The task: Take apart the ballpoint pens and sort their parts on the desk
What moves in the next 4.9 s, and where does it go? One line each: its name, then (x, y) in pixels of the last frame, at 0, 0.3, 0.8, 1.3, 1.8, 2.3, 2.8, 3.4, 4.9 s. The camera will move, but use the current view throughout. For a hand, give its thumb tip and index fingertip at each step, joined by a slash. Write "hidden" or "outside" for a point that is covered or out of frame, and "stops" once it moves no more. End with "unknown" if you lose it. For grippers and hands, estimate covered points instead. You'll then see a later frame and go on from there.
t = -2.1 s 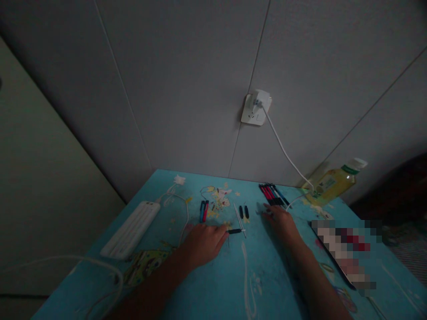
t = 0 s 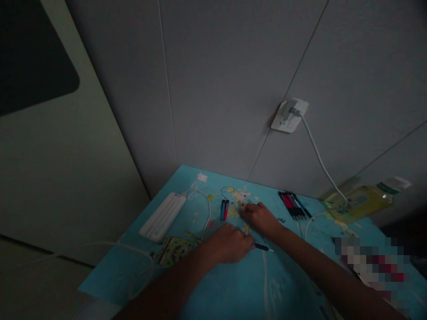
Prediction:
blue pen barrel: (252, 244) (251, 243) (243, 227) (243, 234) (247, 238) (247, 239) (249, 242) (249, 241) (238, 221)
black pen grip: (262, 247) (259, 246) (251, 229) (252, 235) (255, 240) (255, 239) (259, 244) (259, 243) (286, 234)
left hand: (252, 248)/(246, 243) (251, 246)/(245, 242) (243, 232)/(239, 229) (243, 235)/(244, 233) (242, 238)/(247, 238) (247, 240)/(243, 239) (248, 243)/(247, 241) (246, 242)/(247, 240) (237, 226)/(244, 222)
right hand: (247, 218)/(241, 214) (249, 214)/(243, 212) (260, 230)/(254, 231) (264, 239)/(262, 248) (261, 245)/(261, 250) (261, 243)/(259, 242) (258, 249)/(256, 240) (258, 247)/(257, 242) (277, 229)/(272, 230)

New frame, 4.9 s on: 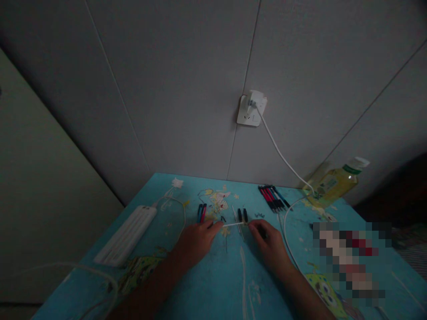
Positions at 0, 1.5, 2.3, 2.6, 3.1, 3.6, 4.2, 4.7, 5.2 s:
blue pen barrel: (213, 226) hidden (221, 227) (221, 225) hidden hidden (223, 225) stops
black pen grip: (262, 231) hidden (262, 226) (251, 236) (242, 234) (242, 238) (240, 229) (250, 231) (247, 233)
white ink refill: (235, 224) (225, 214) (243, 214) (239, 221) (235, 218) (229, 222) (234, 218) stops
left hand: (212, 232)/(221, 225) (212, 226)/(219, 220) (221, 230)/(221, 215) (224, 229)/(219, 224) (224, 227)/(223, 225) (224, 226)/(223, 223) stops
right hand: (252, 228)/(248, 230) (229, 226)/(230, 229) (259, 223)/(256, 222) (249, 230)/(252, 237) (242, 229)/(245, 237) (239, 233)/(244, 237) (238, 230)/(240, 226) (247, 230)/(246, 229) (245, 231)/(246, 233)

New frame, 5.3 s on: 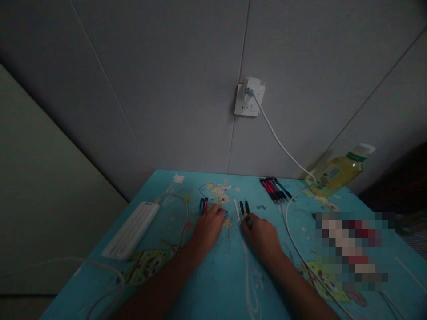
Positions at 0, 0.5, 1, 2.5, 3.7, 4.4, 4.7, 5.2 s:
blue pen barrel: (225, 213) hidden hidden (226, 230) (231, 234) (234, 230) (230, 228) (221, 224)
black pen grip: (249, 223) (244, 221) (244, 223) hidden (255, 206) (250, 205) stops
left hand: (226, 219)/(227, 214) (226, 218)/(229, 213) (225, 219)/(228, 214) (230, 231)/(236, 227) (232, 236)/(234, 235) (234, 235)/(240, 227) (231, 233)/(237, 229) (218, 214)/(215, 209)
right hand: (246, 221)/(248, 222) (240, 220)/(243, 221) (240, 222)/(242, 223) (235, 224)/(232, 224) (258, 206)/(256, 205) (255, 212)/(252, 211) (236, 227)/(231, 224) (225, 234)/(224, 230)

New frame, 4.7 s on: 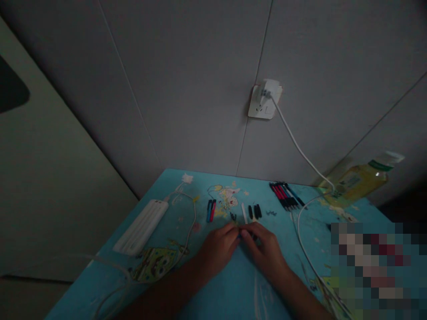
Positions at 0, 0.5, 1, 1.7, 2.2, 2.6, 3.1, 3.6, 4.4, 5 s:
blue pen barrel: (239, 233) (231, 228) (211, 216) (208, 215) (200, 216) (194, 215) (202, 216) (205, 218) (221, 215) (223, 220)
left hand: (240, 239)/(246, 234) (228, 217)/(225, 212) (204, 205)/(199, 202) (201, 200)/(199, 199) (194, 200)/(193, 200) (188, 195)/(188, 196) (198, 196)/(199, 197) (203, 197)/(206, 199) (217, 205)/(218, 203) (215, 212)/(214, 213)
right hand: (245, 233)/(240, 229) (235, 240)/(233, 235) (232, 247)/(225, 246) (235, 240)/(229, 237) (237, 238)/(235, 240) (237, 241)/(235, 243) (252, 218)/(247, 216) (236, 191)/(234, 187) (224, 221)/(222, 217) (227, 229)/(225, 226)

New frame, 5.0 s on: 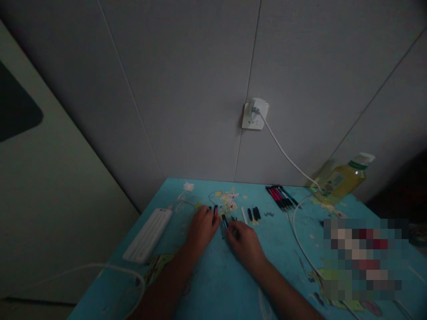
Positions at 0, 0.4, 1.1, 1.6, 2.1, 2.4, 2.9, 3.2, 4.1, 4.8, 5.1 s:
blue pen barrel: (225, 223) (224, 223) (225, 224) (226, 221) (222, 219) (217, 212) stops
red ballpoint pen: (273, 195) (273, 195) (273, 195) (273, 195) (273, 195) (273, 195) (273, 195) (273, 195) (257, 193) (242, 232) (241, 235)
black pen grip: hidden hidden hidden hidden hidden hidden hidden hidden (272, 203) (245, 233) (244, 235)
left hand: (217, 216)/(216, 218) (209, 218)/(212, 218) (207, 216)/(211, 216) (215, 209)/(214, 201) (213, 216)/(215, 212) (212, 217)/(213, 214) (216, 220)/(215, 213) (218, 227)/(220, 218) (220, 224)/(224, 217) (236, 241)/(243, 233) (240, 242)/(246, 235)
right hand: (229, 231)/(227, 229) (229, 232)/(227, 230) (229, 232)/(226, 231) (230, 229)/(227, 226) (227, 226)/(224, 216) (221, 217)/(221, 218) (265, 202)/(262, 200) (282, 203)/(281, 204) (275, 204)/(272, 204) (250, 231)/(250, 244) (249, 234)/(250, 242)

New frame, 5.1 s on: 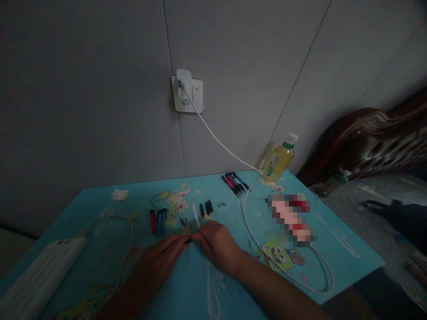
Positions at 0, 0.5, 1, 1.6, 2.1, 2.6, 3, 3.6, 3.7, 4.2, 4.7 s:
red ballpoint pen: (184, 242) (186, 244) (183, 243) (173, 243) (169, 248) (171, 246) (170, 250) (171, 250) (172, 251) (170, 250) (168, 249)
left hand: (184, 250)/(191, 238) (186, 250)/(192, 238) (186, 248)/(192, 237) (183, 243)/(190, 233) (184, 245)/(191, 234) (184, 243)/(190, 234) (184, 248)/(182, 246) (185, 248)/(184, 246) (185, 249)/(184, 246) (185, 248)/(184, 248) (184, 245)/(184, 244)
right hand: (194, 237)/(197, 245) (196, 233)/(198, 243) (196, 233)/(196, 244) (232, 202)/(228, 200) (232, 205)/(230, 197) (193, 238)/(194, 247) (193, 243)/(188, 246) (193, 240)/(191, 245) (192, 243)/(191, 244) (192, 244)/(189, 244) (192, 243)/(190, 241)

